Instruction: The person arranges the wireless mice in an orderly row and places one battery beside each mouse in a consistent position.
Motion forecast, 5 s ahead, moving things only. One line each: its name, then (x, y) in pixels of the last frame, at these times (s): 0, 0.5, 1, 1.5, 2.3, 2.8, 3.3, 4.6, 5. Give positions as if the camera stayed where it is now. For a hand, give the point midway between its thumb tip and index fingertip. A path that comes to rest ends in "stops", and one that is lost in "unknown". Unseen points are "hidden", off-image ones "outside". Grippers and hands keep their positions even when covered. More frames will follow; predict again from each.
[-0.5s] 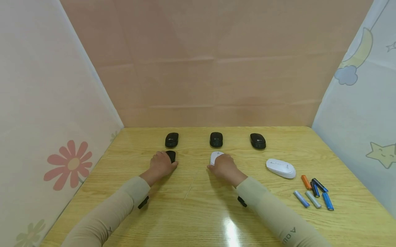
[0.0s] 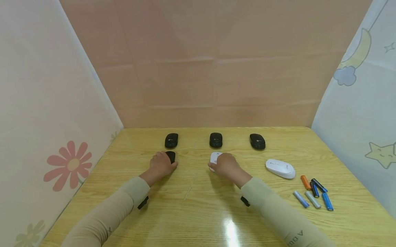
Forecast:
large white wireless mouse: (280, 169) (280, 169) (280, 169) (280, 169) (279, 168) (280, 167) (279, 167) (273, 160) (271, 160)
right hand: (218, 169) (224, 166) (240, 158) (259, 155) (283, 167) (286, 171) (285, 172) (279, 167) (275, 168)

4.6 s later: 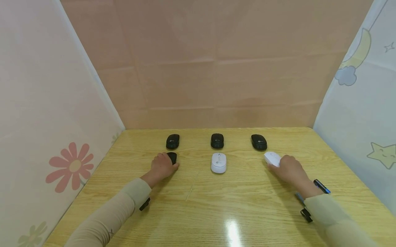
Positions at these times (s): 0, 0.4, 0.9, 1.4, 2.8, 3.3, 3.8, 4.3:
large white wireless mouse: (275, 161) (273, 161) (269, 161) (266, 163) stops
right hand: (281, 168) (277, 169) (271, 170) (268, 170) (267, 171) (267, 170) (274, 164) (291, 163)

